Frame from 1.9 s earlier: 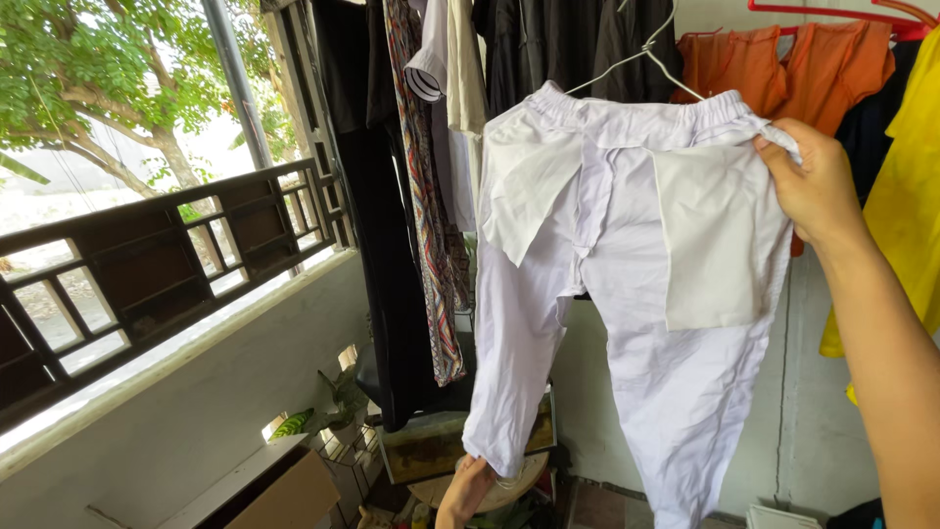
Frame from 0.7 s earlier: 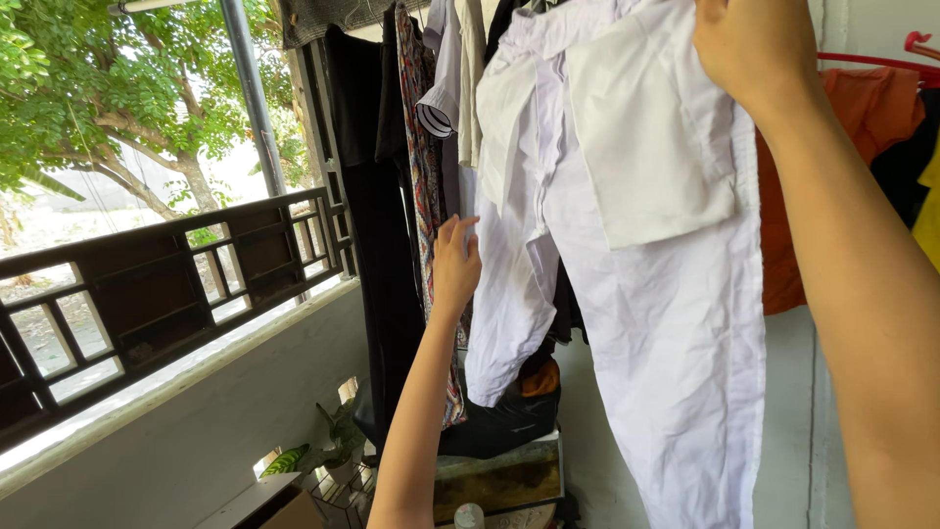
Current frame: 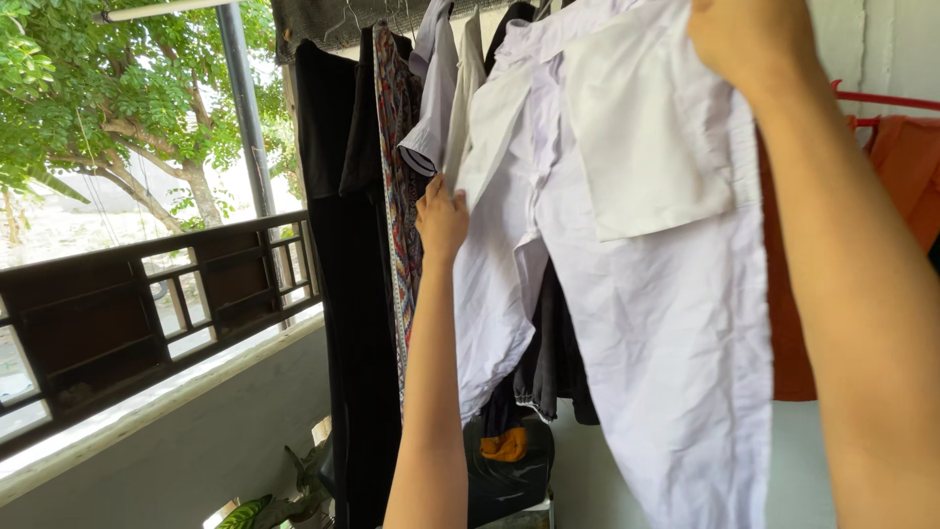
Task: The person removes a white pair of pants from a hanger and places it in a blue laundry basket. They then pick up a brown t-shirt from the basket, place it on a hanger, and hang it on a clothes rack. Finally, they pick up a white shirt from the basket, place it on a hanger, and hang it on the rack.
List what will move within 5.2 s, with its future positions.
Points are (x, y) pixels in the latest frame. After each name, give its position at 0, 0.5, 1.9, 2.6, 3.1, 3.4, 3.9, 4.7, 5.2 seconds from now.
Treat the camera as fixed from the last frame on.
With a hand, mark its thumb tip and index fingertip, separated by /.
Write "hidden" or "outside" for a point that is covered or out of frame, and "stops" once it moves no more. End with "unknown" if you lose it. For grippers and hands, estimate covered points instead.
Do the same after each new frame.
white pants on a wire hanger: (609, 213) hidden (647, 290) (765, 371) outside outside (841, 340) (691, 193) (701, 210)
bunch of black and grey shirts on hangers: (551, 345) (551, 345) (551, 345) (551, 345) (551, 345) (568, 214) (565, 209) (440, 191) (410, 190)
cream t-shirt: (464, 125) (454, 149) (486, 145) (461, 172) (461, 172) (461, 172) (461, 172) (386, 89) (356, 77)
left hand: (461, 195)/(454, 187) (437, 189)/(408, 173) (472, 171)/(471, 138) (624, 171)/(633, 136) (748, 193)/(761, 156) (743, 184)/(738, 141) (576, 150)/(602, 95) (425, 129)/(431, 91) (387, 132)/(396, 88)

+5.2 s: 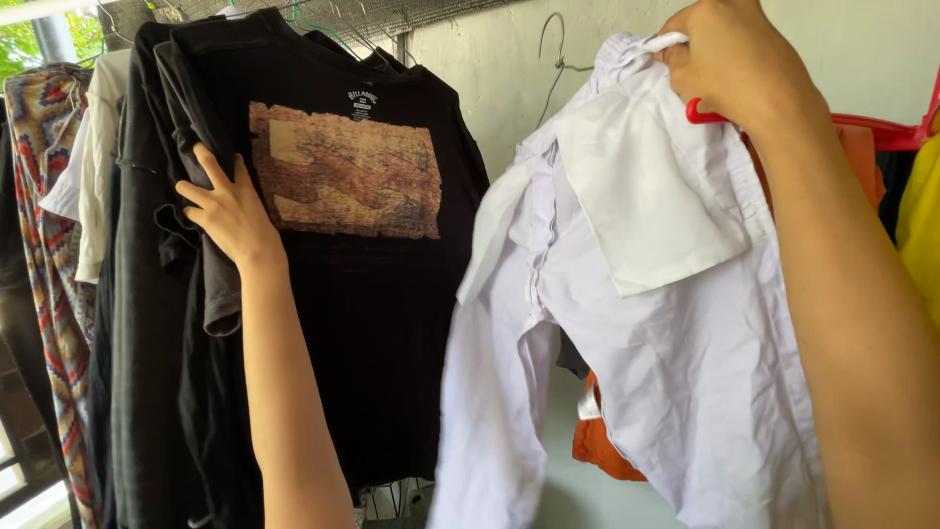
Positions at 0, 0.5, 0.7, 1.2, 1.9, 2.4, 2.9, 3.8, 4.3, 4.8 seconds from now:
white pants on a wire hanger: (624, 287) (688, 295) (694, 271) (588, 243) (493, 200) (454, 216) (458, 277) (477, 399) outside outside
bunch of black and grey shirts on hangers: (286, 272) (373, 268) (389, 265) (365, 279) (333, 280) (316, 283) (321, 299) (348, 325) stops
cream t-shirt: (100, 176) (103, 218) (103, 218) (103, 218) (103, 218) (103, 218) (103, 218) hidden hidden hidden
left hand: (228, 215)/(230, 159) (423, 240)/(429, 205) (455, 267)/(449, 242) (417, 284)/(414, 274) (422, 296)/(410, 273) (420, 309)/(407, 287) (470, 352)/(437, 335) outside outside outside
right hand: (672, 50)/(657, 48) (696, 55)/(682, 51) (729, 20)/(719, 10) (594, 13)/outside (467, 9)/(464, 1) (441, 12)/(439, 6) (369, 92)/(384, 44) outside/(455, 518) outside outside

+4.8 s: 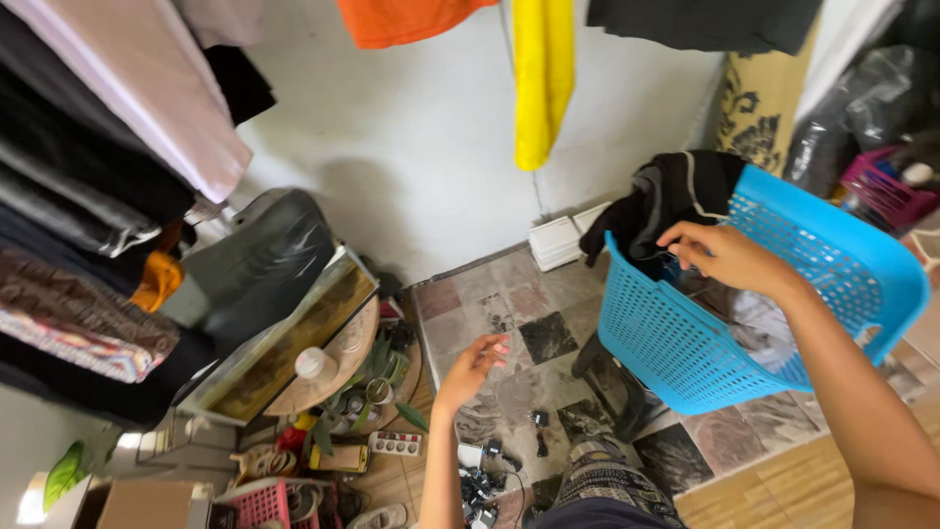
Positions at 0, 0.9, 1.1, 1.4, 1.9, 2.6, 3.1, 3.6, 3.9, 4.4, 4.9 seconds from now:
brown t-shirt: (717, 301) (717, 301) (717, 301) (734, 307) (734, 311) (827, 238) (831, 181) (791, 202) (742, 200) (730, 169) (686, 243)
left hand: (498, 347)/(505, 336) (679, 287)/(679, 275) (683, 287)/(685, 275) (693, 289)/(697, 281) (696, 287)/(700, 282) (710, 286)/(667, 252) (701, 291)/(647, 259) (670, 270)/(649, 263) (642, 214)/(625, 215) (593, 186)/(585, 167) (540, 242)/(547, 216)
right hand: (676, 251)/(664, 246) (732, 329)/(725, 326) (696, 338)/(685, 338) (691, 325)/(668, 312) (704, 316)/(691, 302) (755, 228)/(746, 233) (797, 129)/(783, 120) (747, 179)/(726, 170) (774, 330)/(734, 278) (727, 355)/(711, 299) (711, 297)/(701, 256)

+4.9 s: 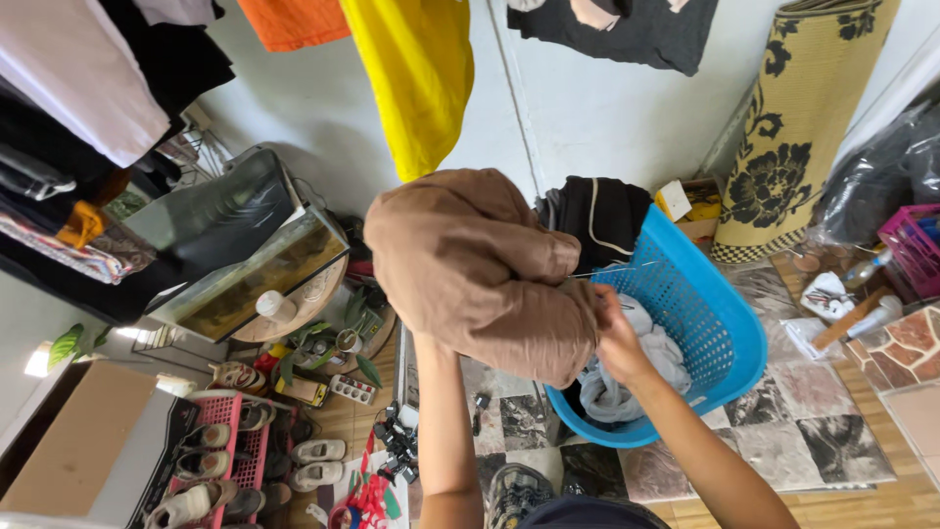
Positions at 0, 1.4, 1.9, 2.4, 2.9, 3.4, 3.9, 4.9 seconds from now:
brown t-shirt: (482, 276) (385, 486) (444, 510) (582, 498) outside outside outside outside
left hand: (411, 248)/(432, 225) (325, 452)/(313, 425) (476, 412)/(480, 379) (538, 387)/(533, 361) (780, 502)/(789, 462) outside outside outside
right hand: (581, 331)/(587, 289) (510, 361)/(509, 324) (506, 454)/(502, 378) (634, 449)/(622, 437) outside outside outside outside

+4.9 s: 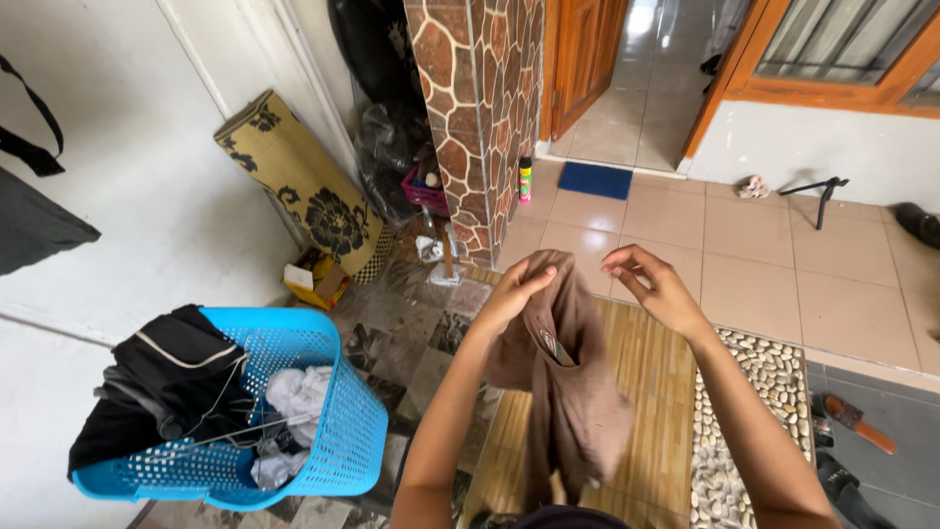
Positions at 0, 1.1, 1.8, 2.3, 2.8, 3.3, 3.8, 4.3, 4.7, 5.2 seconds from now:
brown t-shirt: (566, 367) (569, 428) (569, 340) (597, 364) (515, 424) (561, 424) (543, 414) (532, 433) (549, 436) (550, 390)
left hand: (554, 275)/(558, 259) (490, 367)/(486, 379) (521, 406)/(511, 396) (466, 397)/(482, 384) (517, 374)/(520, 354) (505, 420)/(496, 396) (517, 393)/(527, 385) (591, 424)/(582, 411) (476, 408)/(485, 415) (524, 431)/(506, 399)
right hand: (615, 276)/(606, 273) (572, 387)/(556, 373) (591, 354)/(616, 285) (696, 310)/(703, 281) (587, 394)/(585, 356) (554, 379)/(537, 368) (581, 350)/(576, 340) (519, 430)/(517, 414) (538, 412)/(522, 394) (612, 364)/(595, 351)

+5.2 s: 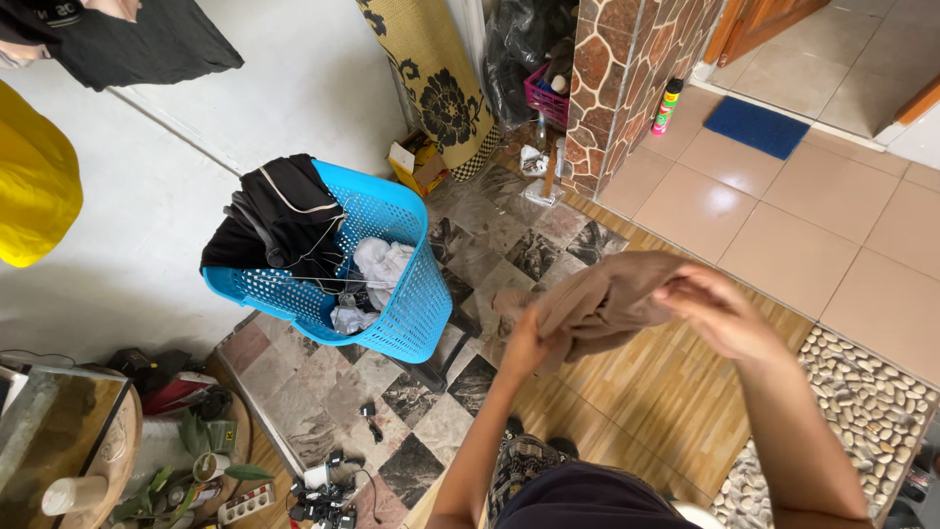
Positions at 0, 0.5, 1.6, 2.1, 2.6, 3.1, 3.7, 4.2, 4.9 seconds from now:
brown t-shirt: (595, 306) (607, 302) (636, 348) (616, 386) (589, 312) (598, 321) (507, 318) (568, 318) (545, 331)
left hand: (555, 336)/(547, 302) (501, 304)/(511, 296) (723, 429)/(703, 404) (559, 320)/(558, 320) (449, 331)/(456, 331) (484, 322)/(481, 297) (516, 321)/(496, 292) (471, 350)/(477, 323) (438, 316)/(440, 303)
right hand: (673, 297)/(659, 279) (788, 219)/(802, 213) (597, 358)/(592, 344) (571, 376)/(559, 356) (744, 237)/(752, 229) (734, 243)/(761, 233) (556, 309)/(550, 292) (604, 248)/(597, 249) (609, 326)/(602, 307)

